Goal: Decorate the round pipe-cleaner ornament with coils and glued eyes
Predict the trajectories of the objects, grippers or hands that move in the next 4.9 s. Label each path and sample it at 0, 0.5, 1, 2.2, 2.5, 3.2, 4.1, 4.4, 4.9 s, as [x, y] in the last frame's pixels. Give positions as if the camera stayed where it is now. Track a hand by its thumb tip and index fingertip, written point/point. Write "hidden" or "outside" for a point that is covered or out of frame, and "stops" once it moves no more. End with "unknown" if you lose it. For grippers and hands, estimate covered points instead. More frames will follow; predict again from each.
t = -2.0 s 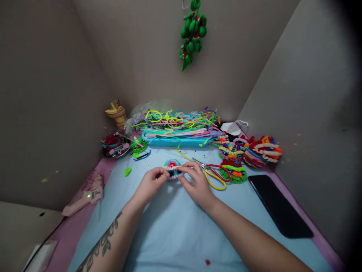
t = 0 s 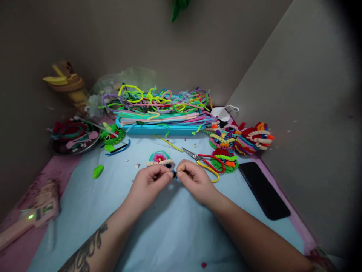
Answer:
left hand: [173, 174]/[171, 181] [172, 169]/[172, 176] [170, 168]/[169, 177] [175, 174]/[171, 184] [175, 173]/[170, 182] [174, 171]/[169, 180] [174, 171]/[169, 182] [173, 170]/[170, 179] [173, 173]/[170, 181]
right hand: [178, 172]/[180, 180] [177, 168]/[178, 176] [177, 168]/[174, 162] [178, 174]/[174, 174] [178, 173]/[173, 174] [176, 175]/[171, 175] stops

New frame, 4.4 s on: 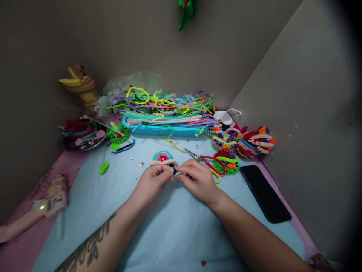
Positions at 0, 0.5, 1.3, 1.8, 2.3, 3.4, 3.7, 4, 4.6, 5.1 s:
dark blue pipe-cleaner coil: [175, 173] [175, 172] [157, 169] [156, 167] stops
left hand: [177, 168]/[173, 177] [176, 171]/[173, 179] [158, 168]/[156, 172] [150, 165]/[145, 169] [154, 165]/[160, 156] [157, 163]/[160, 152] [153, 162]/[156, 157] [150, 160]/[157, 154] [118, 159]/[121, 151] [34, 220]/[33, 229]
right hand: [179, 173]/[173, 171] [180, 174]/[173, 172] [167, 182]/[160, 173] [179, 169]/[173, 164] [177, 169]/[168, 168] [180, 170]/[168, 163] [182, 170]/[170, 163] [170, 180]/[159, 171] [182, 172]/[184, 175] [176, 184]/[170, 187]

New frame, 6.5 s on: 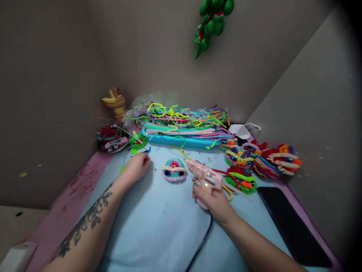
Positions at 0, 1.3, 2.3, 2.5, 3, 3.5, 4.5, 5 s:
pink hot glue gun: [205, 178] [187, 191] [190, 189] [189, 189] [192, 188] [196, 188] [200, 170] [197, 173]
left hand: [151, 162]/[150, 165] [160, 170]/[161, 174] [163, 172]/[164, 176] [164, 174]/[166, 178] [164, 174]/[165, 178] [164, 174]/[165, 178] [161, 173]/[161, 177] [161, 183]/[162, 190]
right hand: [194, 186]/[193, 183] [181, 195]/[182, 199] [184, 194]/[181, 194] [184, 194]/[183, 197] [185, 193]/[183, 194] [186, 193]/[187, 185] [191, 175]/[188, 171] [187, 177]/[184, 173]

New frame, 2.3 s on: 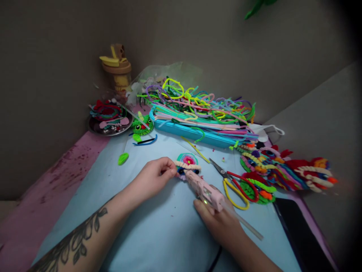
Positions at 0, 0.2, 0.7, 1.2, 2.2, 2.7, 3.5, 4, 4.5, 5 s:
pink hot glue gun: [205, 193] [205, 194] [207, 192] [211, 193] [219, 173] [218, 176] [218, 177] [221, 177] stops
left hand: [177, 170]/[176, 175] [177, 173]/[178, 177] [177, 172]/[177, 177] [177, 172]/[176, 177] [171, 170]/[171, 174] [173, 184]/[174, 192] [175, 170]/[175, 174] [180, 173]/[181, 175] [179, 171]/[179, 172] [179, 172]/[176, 176]
right hand: [199, 199]/[195, 198] [199, 199]/[197, 203] [200, 198]/[196, 198] [201, 198]/[199, 186] [211, 178]/[202, 170] [208, 181]/[199, 173] [210, 182]/[199, 173] [212, 182]/[200, 175] stops

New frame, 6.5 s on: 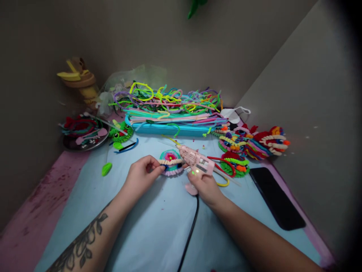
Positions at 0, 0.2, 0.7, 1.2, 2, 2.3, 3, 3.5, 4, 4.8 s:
pink hot glue gun: [197, 165] [197, 164] [199, 167] [202, 177] [200, 176] [200, 176] [201, 174] [202, 176] [210, 163] [54, 196]
left hand: [163, 166]/[158, 170] [148, 161]/[144, 165] [142, 176]/[142, 181] [156, 176]/[166, 170] [164, 189]/[178, 174] [165, 189]/[178, 172] [164, 189]/[178, 172] [164, 189]/[178, 172] [104, 157]/[100, 151] outside/[89, 249]
right hand: [188, 170]/[183, 166] [188, 170]/[183, 167] [188, 173]/[183, 169] [197, 185]/[188, 172] [196, 184]/[188, 173] [197, 183]/[188, 171] [196, 183]/[189, 174] [197, 184]/[189, 172] [209, 185]/[197, 168] unknown

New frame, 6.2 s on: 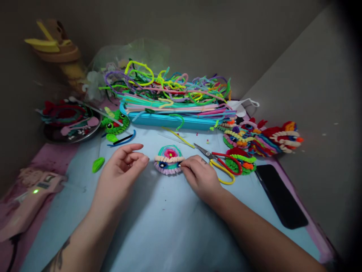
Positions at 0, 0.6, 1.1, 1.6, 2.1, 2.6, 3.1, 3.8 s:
left hand: [148, 156]/[142, 147] [147, 156]/[141, 147] [142, 153]/[139, 146] [145, 154]/[140, 147] [144, 154]/[141, 148] [144, 154]/[140, 148] [144, 155]/[141, 147] [145, 164]/[150, 149]
right hand: [184, 166]/[180, 169] [184, 165]/[180, 168] [187, 178]/[181, 168] [191, 174]/[183, 167] [187, 173]/[181, 167] [186, 173]/[180, 167] [187, 172]/[179, 165] [188, 169]/[184, 144]

